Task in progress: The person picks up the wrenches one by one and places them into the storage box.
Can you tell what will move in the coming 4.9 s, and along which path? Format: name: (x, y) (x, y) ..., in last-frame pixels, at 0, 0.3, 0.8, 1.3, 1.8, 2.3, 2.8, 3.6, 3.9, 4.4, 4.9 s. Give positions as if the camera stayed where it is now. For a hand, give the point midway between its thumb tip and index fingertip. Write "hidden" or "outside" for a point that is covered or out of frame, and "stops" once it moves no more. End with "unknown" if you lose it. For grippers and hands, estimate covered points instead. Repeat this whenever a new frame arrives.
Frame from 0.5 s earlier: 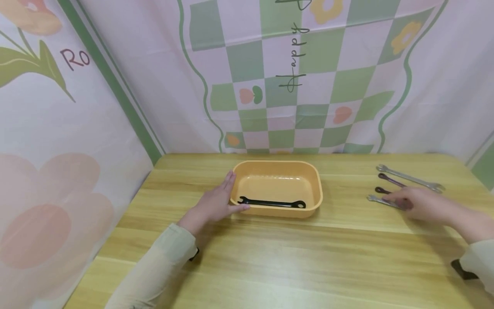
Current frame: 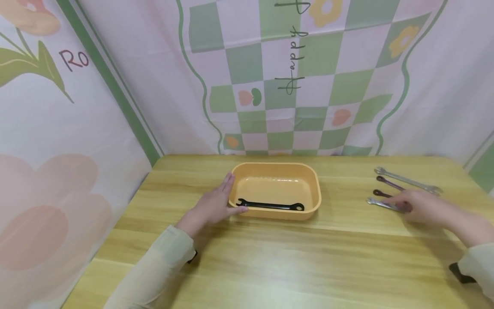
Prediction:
small silver wrench: (389, 205) (389, 206) (389, 206) (388, 205) (388, 205) (389, 201) (384, 198) (365, 188) (360, 186) (354, 185) (343, 184)
right hand: (403, 209) (403, 209) (406, 210) (405, 210) (405, 209) (407, 205) (401, 203) (379, 192) (376, 190) (369, 188) (358, 187)

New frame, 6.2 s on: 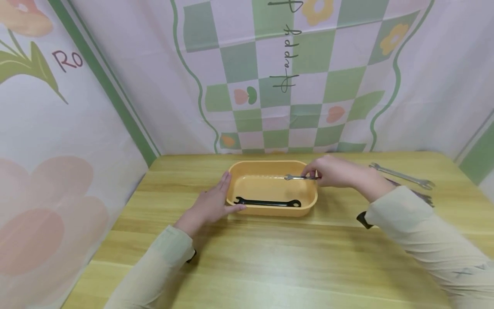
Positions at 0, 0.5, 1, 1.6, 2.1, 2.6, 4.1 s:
small silver wrench: (306, 178) (293, 180) (285, 183) (276, 189) (271, 192) (268, 195) (266, 198)
right hand: (321, 180) (307, 182) (298, 184) (286, 190) (279, 195) stops

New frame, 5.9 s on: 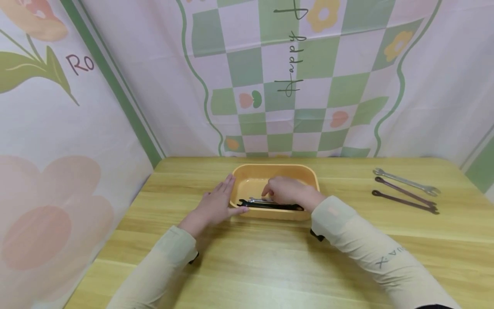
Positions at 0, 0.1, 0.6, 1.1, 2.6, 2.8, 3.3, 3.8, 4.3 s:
right hand: (276, 197) (276, 196) (279, 194) (288, 192) (330, 182) (336, 180) (351, 179) (363, 180) (373, 185)

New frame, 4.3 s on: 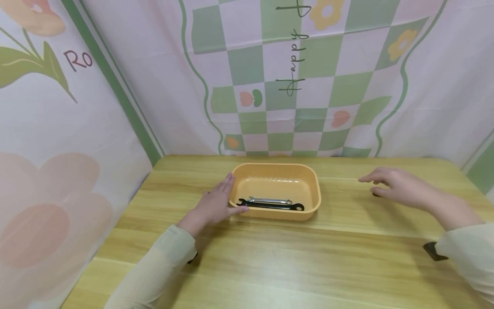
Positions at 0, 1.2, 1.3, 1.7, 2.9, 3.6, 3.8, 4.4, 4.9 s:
dark brown wrench: (377, 194) (377, 194) (377, 194) (377, 194) (404, 201) stops
right hand: (374, 186) (393, 193) (394, 193) (401, 194) (412, 199) stops

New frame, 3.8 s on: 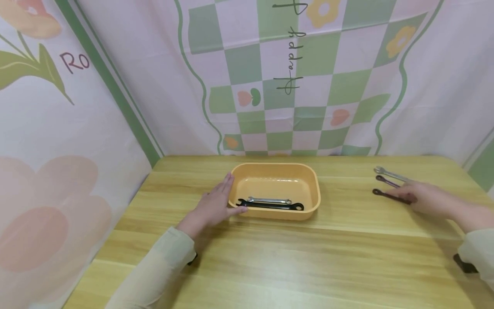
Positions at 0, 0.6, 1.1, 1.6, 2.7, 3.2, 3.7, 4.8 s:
dark brown wrench: (404, 200) (404, 200) (404, 200) (405, 200) (405, 196) (400, 195) (395, 194) (378, 190)
right hand: (410, 200) (410, 198) (410, 199) (411, 200) (411, 197) (405, 195) (397, 194) (380, 190)

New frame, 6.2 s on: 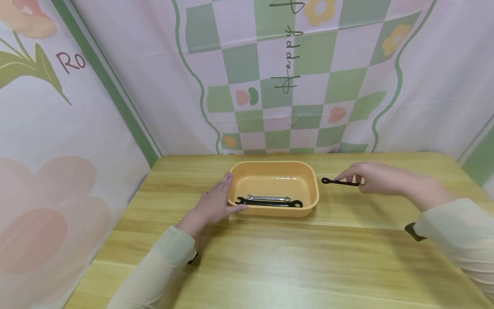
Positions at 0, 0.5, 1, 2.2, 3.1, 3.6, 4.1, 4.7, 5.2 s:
dark brown wrench: (354, 184) (347, 182) (338, 183) (312, 183) (294, 183) (288, 187) (286, 191) stops
right hand: (358, 184) (349, 183) (340, 184) (315, 184) (298, 184) (291, 189) (284, 193) (282, 194) (287, 193)

